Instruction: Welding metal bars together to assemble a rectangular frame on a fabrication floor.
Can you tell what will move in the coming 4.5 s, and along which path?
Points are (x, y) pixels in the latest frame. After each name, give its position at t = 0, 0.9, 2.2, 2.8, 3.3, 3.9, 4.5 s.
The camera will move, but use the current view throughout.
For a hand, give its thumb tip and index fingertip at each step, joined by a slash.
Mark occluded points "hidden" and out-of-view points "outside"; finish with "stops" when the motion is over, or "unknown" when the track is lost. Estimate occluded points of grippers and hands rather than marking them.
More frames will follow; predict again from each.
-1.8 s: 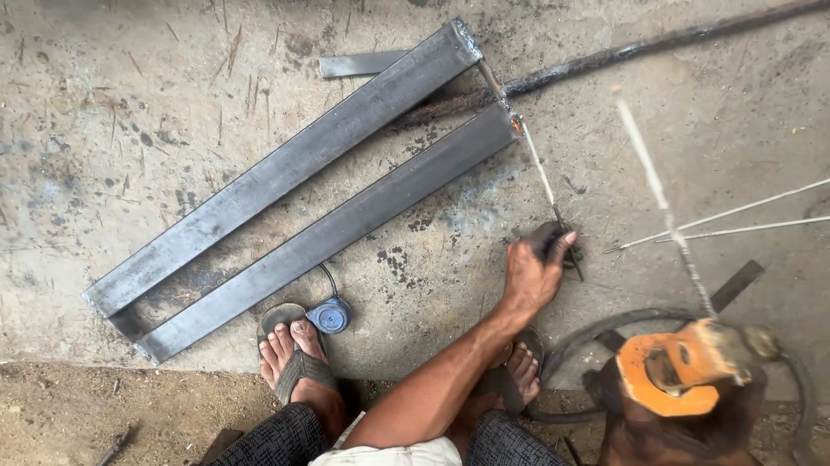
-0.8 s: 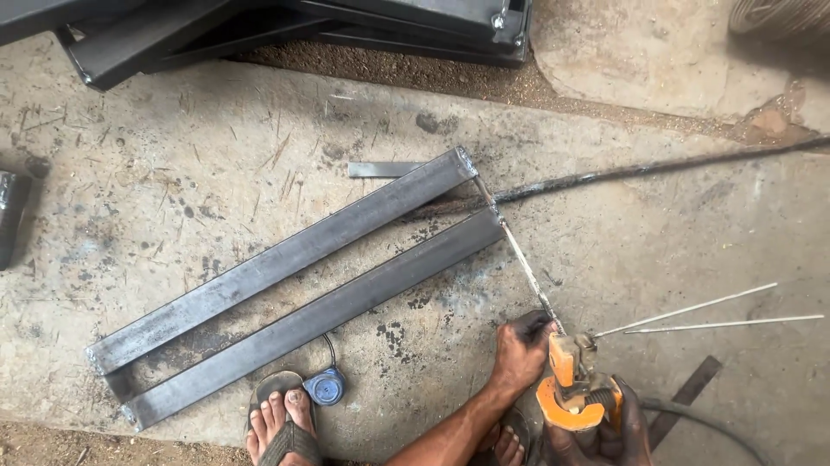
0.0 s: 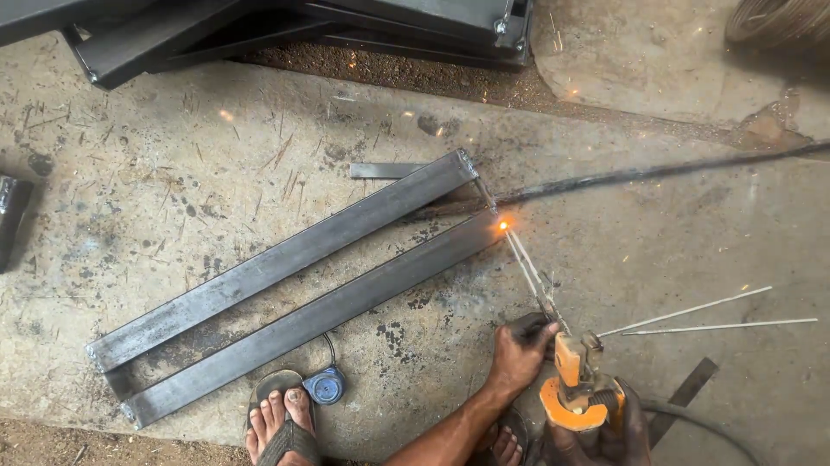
welding filler rod: (529, 281) (534, 283) (538, 295) (538, 290) (543, 300) (536, 287) (537, 287)

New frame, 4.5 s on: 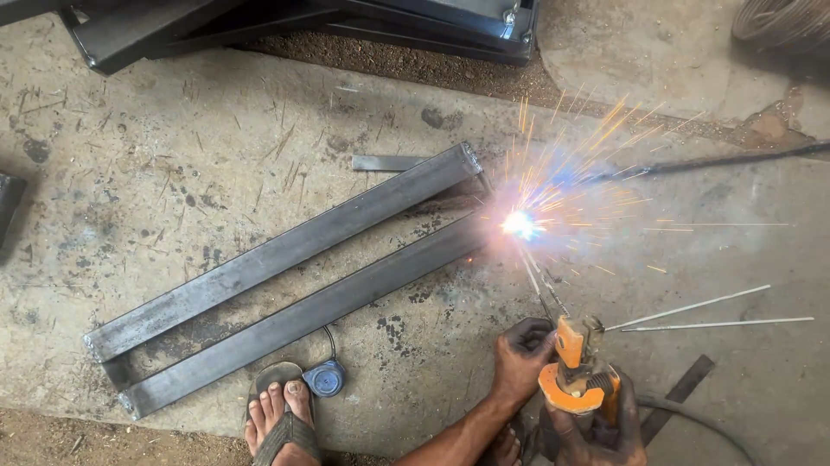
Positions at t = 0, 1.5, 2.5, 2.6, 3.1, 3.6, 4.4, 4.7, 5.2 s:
orange electrode holder with electrode: (575, 370) (577, 366) (579, 371) (580, 372) (610, 374) (584, 352) (573, 343) stops
welding filler rod: (534, 285) (530, 296) (523, 302) (541, 293) (544, 299) (431, 178) (404, 167) (408, 170) (409, 174)
left hand: (559, 336)/(556, 331) (565, 337)/(562, 330) (561, 334)/(560, 329) (560, 335)/(556, 329) (552, 347)/(549, 346) (441, 236)/(440, 236) (416, 232)/(422, 238) stops
right hand: (555, 400)/(607, 366) (556, 401)/(607, 365) (560, 405)/(609, 370) (565, 409)/(599, 375) (577, 394)/(626, 379) (557, 378)/(610, 353) (546, 375)/(580, 344) (541, 373)/(544, 362) (544, 380)/(541, 368)

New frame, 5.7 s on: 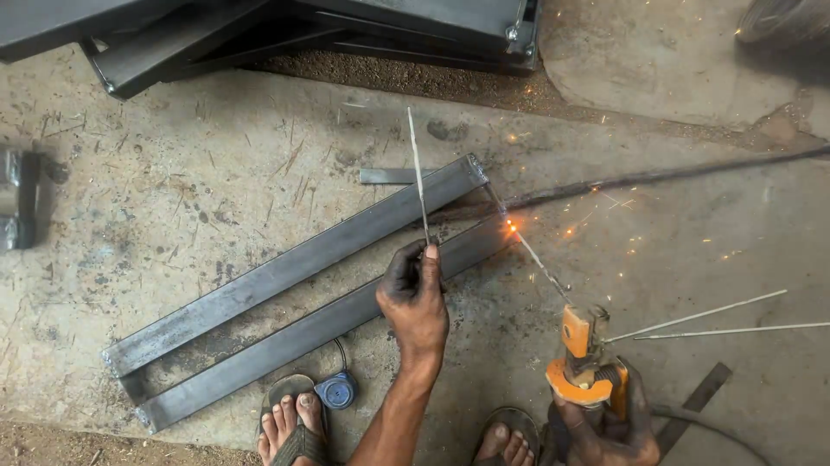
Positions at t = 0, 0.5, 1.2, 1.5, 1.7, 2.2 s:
right hand: (563, 395)/(560, 386) (562, 394)/(558, 385) (553, 394)/(549, 382) (561, 390)/(572, 373) (552, 389)/(553, 379) (566, 390)/(598, 365)

